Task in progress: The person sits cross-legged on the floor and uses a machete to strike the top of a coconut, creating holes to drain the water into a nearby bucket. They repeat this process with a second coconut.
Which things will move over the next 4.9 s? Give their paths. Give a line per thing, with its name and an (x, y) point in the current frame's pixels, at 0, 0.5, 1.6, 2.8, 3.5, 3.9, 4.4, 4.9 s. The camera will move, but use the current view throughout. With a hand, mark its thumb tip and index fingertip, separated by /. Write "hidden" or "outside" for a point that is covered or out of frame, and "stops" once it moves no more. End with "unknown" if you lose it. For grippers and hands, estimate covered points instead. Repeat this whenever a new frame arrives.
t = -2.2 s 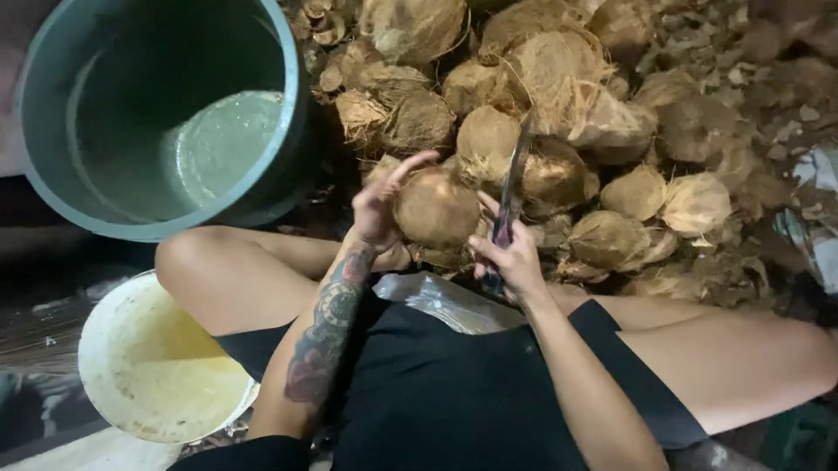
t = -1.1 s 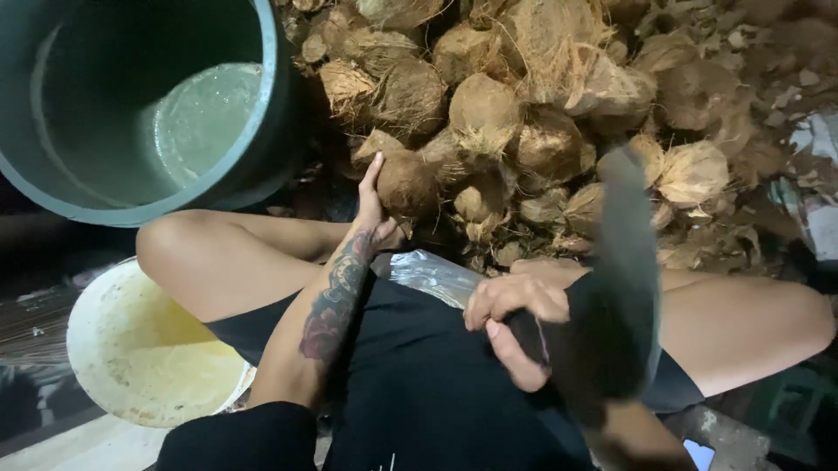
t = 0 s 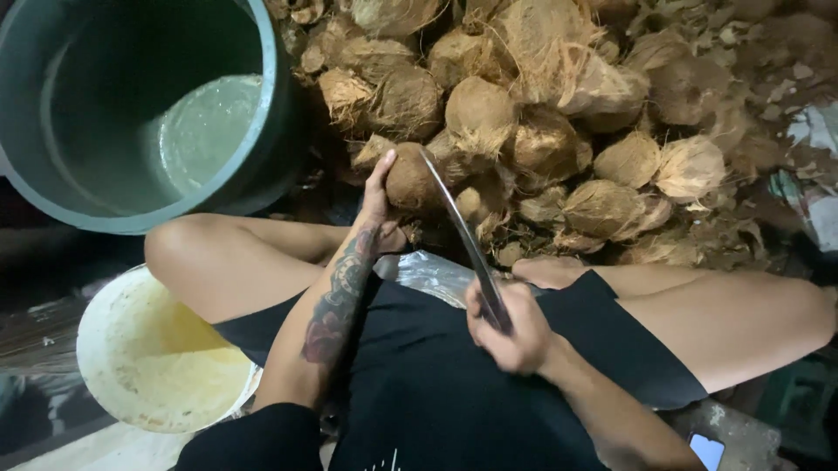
round brown coconut: (415, 178) (411, 174) (417, 184) (402, 175) (414, 200) (406, 180) stops
curved machete: (466, 239) (468, 228) (455, 234) (445, 221) (463, 220) (485, 212) (459, 228) (458, 229)
left hand: (396, 152)/(408, 153) (383, 144)/(406, 145) (397, 151)/(418, 155) (380, 146)/(399, 146) (398, 160)/(418, 165) (376, 147)/(411, 146) (382, 151)/(402, 146) (387, 154)/(406, 149)
right hand: (470, 312)/(468, 319) (471, 288)/(475, 290) (465, 285)/(471, 286) (459, 290)/(464, 271) (467, 279)/(470, 269) (477, 279)/(478, 272) (470, 290)/(472, 291) (463, 285)/(470, 265)

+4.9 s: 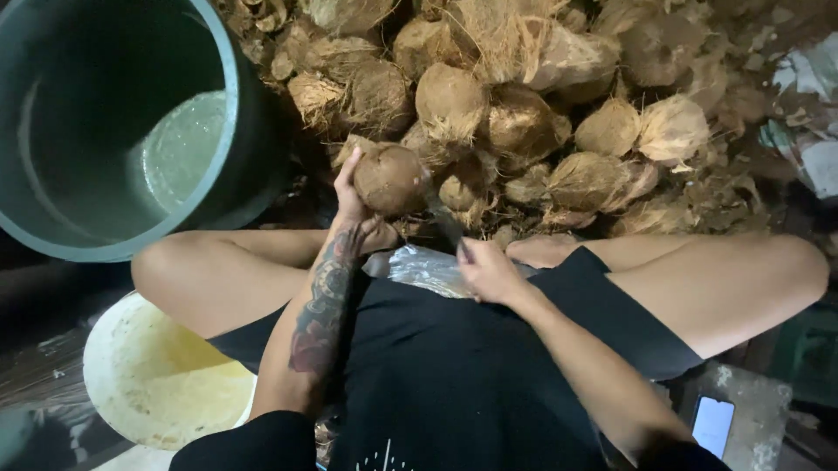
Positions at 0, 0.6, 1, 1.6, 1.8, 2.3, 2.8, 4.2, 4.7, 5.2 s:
curved machete: (445, 220) (473, 250) (474, 203) (449, 222) (484, 219) (459, 234) (438, 224) (446, 223) (448, 219) (523, 286)
left hand: (365, 154)/(385, 147) (356, 149)/(382, 145) (358, 154)/(386, 149) (376, 159)/(396, 155) (378, 162)/(388, 154) (369, 163)/(394, 158) (365, 157)/(389, 157) (376, 163)/(396, 160) (372, 157)/(394, 155) (377, 154)/(404, 158)
right hand: (456, 275)/(461, 255) (461, 274)/(468, 276) (468, 280)/(472, 283) (464, 281)/(475, 290) (474, 319)/(482, 321) (470, 289)/(474, 292) (468, 263)/(477, 280) (466, 279)/(474, 281) (466, 277)/(468, 273) (465, 289)/(462, 291)

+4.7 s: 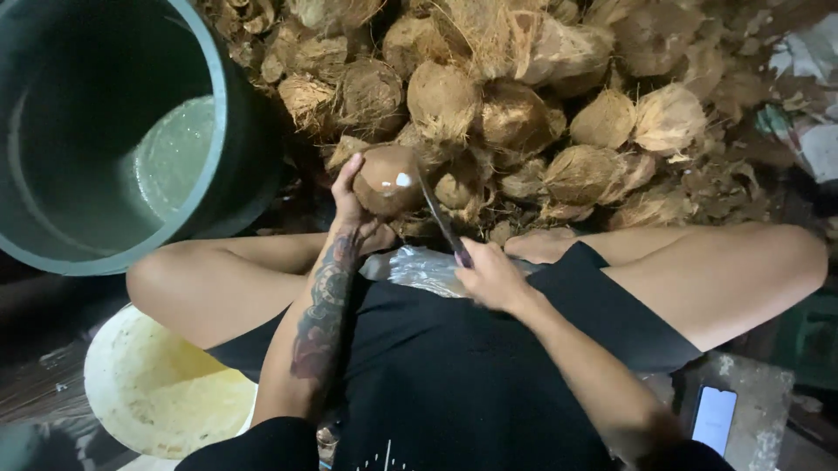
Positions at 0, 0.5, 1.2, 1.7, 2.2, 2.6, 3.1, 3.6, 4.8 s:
curved machete: (441, 218) (518, 285) (445, 216) (609, 312) (474, 214) (473, 219) (453, 232) (562, 306) (512, 196)
right hand: (461, 276)/(463, 272) (460, 290)/(457, 292) (467, 271)/(466, 279) (467, 287)/(479, 301) (460, 283)/(465, 291) (471, 264)/(474, 268) (462, 272)/(465, 274) (465, 286)/(466, 291) (472, 286)/(474, 294)

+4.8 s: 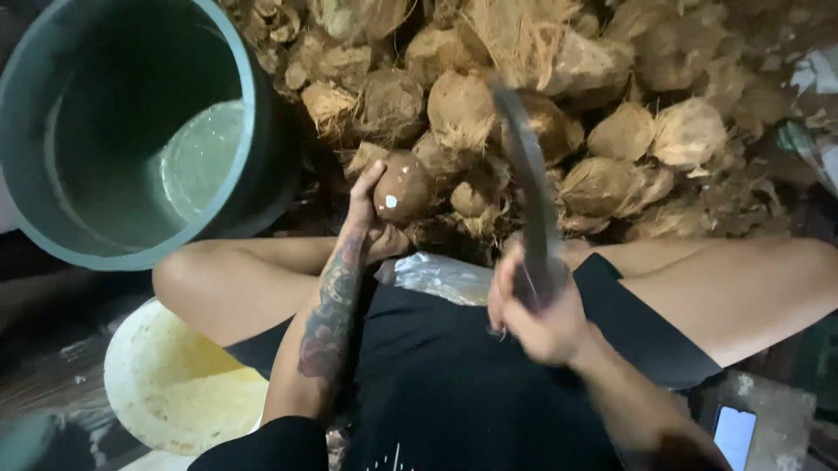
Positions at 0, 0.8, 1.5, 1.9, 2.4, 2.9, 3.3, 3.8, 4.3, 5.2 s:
curved machete: (532, 203) (578, 317) (503, 219) (458, 229) (493, 263) (459, 230) (521, 205) (463, 230) (511, 204) (488, 214)
left hand: (380, 161)/(396, 159) (383, 159)/(404, 156) (374, 162)/(404, 163) (388, 167)/(405, 159) (392, 171)/(408, 163) (383, 167)/(402, 152) (382, 159)/(407, 153) (383, 165)/(404, 164) (356, 166)/(385, 163) (367, 159)/(396, 151)
right hand: (489, 292)/(491, 299) (484, 326)/(488, 305) (488, 292)/(495, 293) (470, 279)/(472, 264) (486, 299)/(487, 300) (456, 291)/(463, 280) (491, 279)/(492, 261) (473, 280)/(477, 283) (485, 300)/(493, 294) (468, 262)/(471, 248)

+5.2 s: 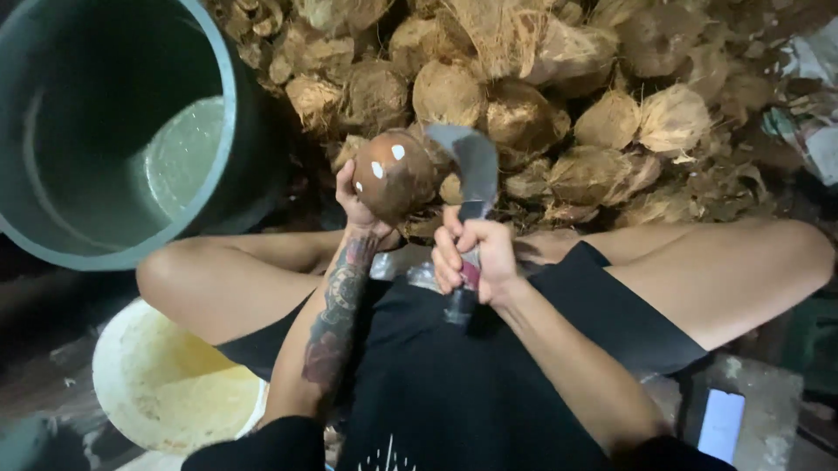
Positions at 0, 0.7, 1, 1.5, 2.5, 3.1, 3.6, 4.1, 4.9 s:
round brown coconut: (394, 175) (389, 182) (394, 177) (391, 164) (384, 183) (381, 176) (373, 172) (368, 164) (400, 169)
curved machete: (474, 203) (489, 217) (488, 257) (459, 207) (530, 205) (422, 212) (426, 246) (472, 191) (448, 213)
left hand: (353, 151)/(383, 143) (359, 156)/(387, 157) (371, 149)/(395, 157) (351, 146)/(383, 138) (362, 158)/(384, 160) (363, 156)/(382, 152) (341, 146)/(368, 142) (325, 145)/(363, 138) (380, 153)/(396, 150)
right hand: (455, 251)/(458, 238) (481, 261)/(485, 266) (460, 269)/(468, 270) (438, 270)/(444, 253) (468, 274)/(477, 282) (440, 271)/(444, 266) (441, 263)/(448, 268) (465, 256)/(466, 262) (447, 277)/(457, 282)

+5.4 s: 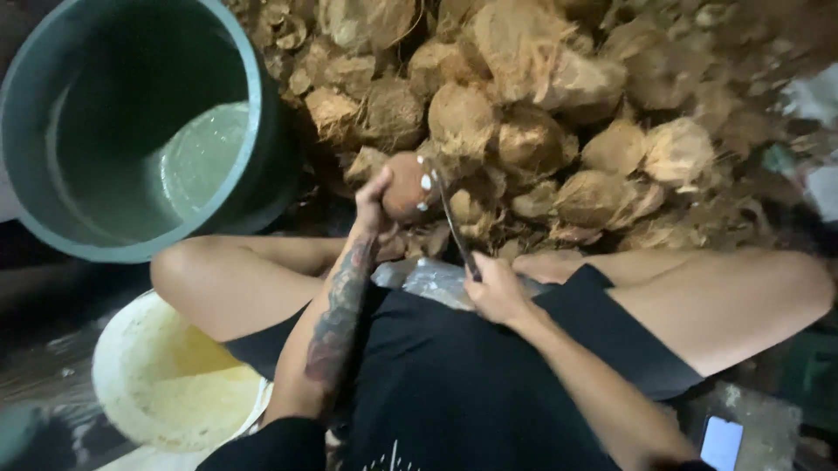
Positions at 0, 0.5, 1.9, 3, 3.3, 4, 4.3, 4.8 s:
round brown coconut: (409, 187) (406, 180) (387, 188) (422, 194) (427, 205) (423, 207) (425, 158) (170, 110)
curved machete: (456, 229) (446, 231) (509, 201) (449, 242) (541, 152) (608, 104) (578, 121) hidden
left hand: (391, 161)/(406, 164) (391, 156)/(407, 156) (353, 163)/(387, 150) (399, 163)/(420, 171) (410, 172)/(438, 166) (409, 173)/(424, 183) (393, 136)/(403, 129) (126, 208)/(114, 207)
right hand: (465, 284)/(469, 287) (427, 291)/(437, 279) (471, 279)/(473, 275) (437, 270)/(464, 247) (511, 183)/(534, 188) (589, 139)/(612, 125) (425, 164)/(443, 110) (169, 141)/(140, 83)

